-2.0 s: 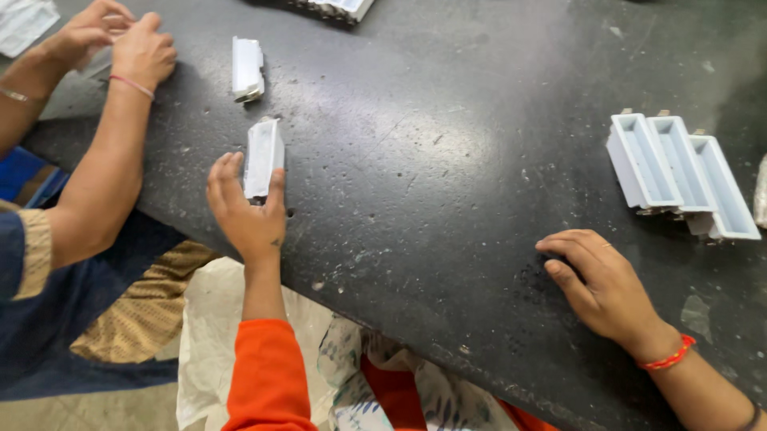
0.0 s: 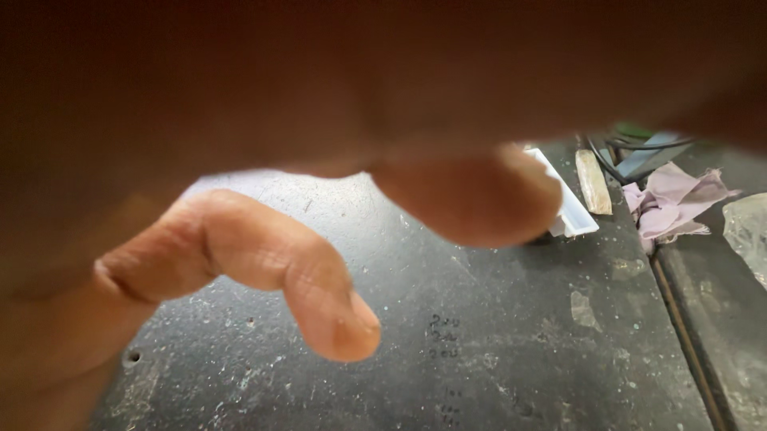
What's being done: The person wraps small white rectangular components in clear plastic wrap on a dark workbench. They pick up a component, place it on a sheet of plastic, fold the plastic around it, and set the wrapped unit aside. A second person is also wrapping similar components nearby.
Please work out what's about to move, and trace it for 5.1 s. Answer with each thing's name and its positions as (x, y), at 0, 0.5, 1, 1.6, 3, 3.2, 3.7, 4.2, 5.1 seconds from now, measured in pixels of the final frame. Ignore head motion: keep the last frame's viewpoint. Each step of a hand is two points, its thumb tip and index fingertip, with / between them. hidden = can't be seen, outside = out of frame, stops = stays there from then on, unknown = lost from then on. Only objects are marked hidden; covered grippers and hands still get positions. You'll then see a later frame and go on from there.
crumpled clear plastic wrap: hidden hidden hidden hidden (345, 303) (327, 307) (335, 356) outside hidden
left hand: (383, 208)/(378, 187) (367, 186)/(357, 174) outside outside (376, 291)/(369, 283) (402, 324)/(381, 314) (371, 410)/(314, 322) outside outside

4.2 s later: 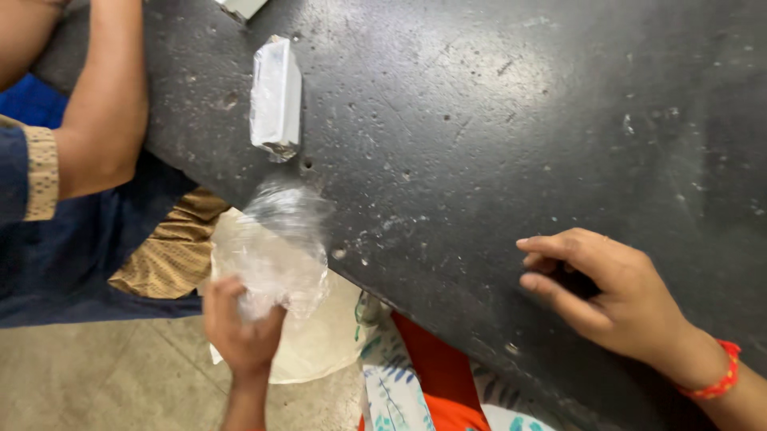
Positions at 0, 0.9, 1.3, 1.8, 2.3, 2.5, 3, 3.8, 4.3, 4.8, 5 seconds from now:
clear plastic bag: hidden (544, 197) (518, 262) (519, 184) (608, 274) (621, 245) (548, 231) (542, 187) (534, 176) (616, 245) (625, 254)
white rectangular component: outside outside outside outside outside outside outside outside (728, 325) (598, 296) (629, 303)
left hand: (297, 295)/(259, 283) (302, 289)/(275, 267) (331, 266)/(295, 229) (529, 201)/(543, 162) (674, 409)/(706, 404) (622, 383)/(653, 383) (542, 243)/(539, 159) (541, 250)/(572, 222) (557, 226)/(574, 198) (608, 340)/(661, 310) (561, 288)/(573, 248)
right hand: (538, 285)/(528, 249) (578, 224)/(577, 226) (559, 265)/(576, 248) (573, 311)/(567, 294) (515, 282)/(575, 208) (517, 230)/(587, 145) (515, 266)/(534, 217) outside outside/(746, 395) (550, 388)/(579, 388) (568, 353)/(589, 365)

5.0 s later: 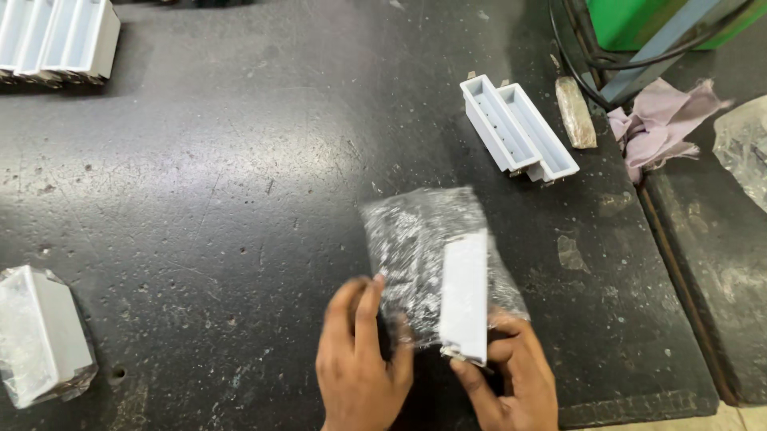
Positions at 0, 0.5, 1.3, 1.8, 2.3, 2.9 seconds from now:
clear plastic bag: (437, 266) (429, 271) (417, 300) (397, 273) (401, 278) (408, 249)
white rectangular component: (465, 296) (427, 255) (414, 264) (391, 275) (401, 277) (411, 247)
left hand: (410, 322)/(396, 289) (400, 336)/(392, 337) (336, 372)/(331, 336) (395, 306)/(376, 274) (397, 312)/(388, 288) (381, 288)/(369, 279)
right hand: (457, 361)/(474, 359) (413, 349)/(404, 298) (521, 346)/(524, 304) (448, 279)/(441, 263) (411, 314)/(403, 278) (409, 304)/(401, 262)

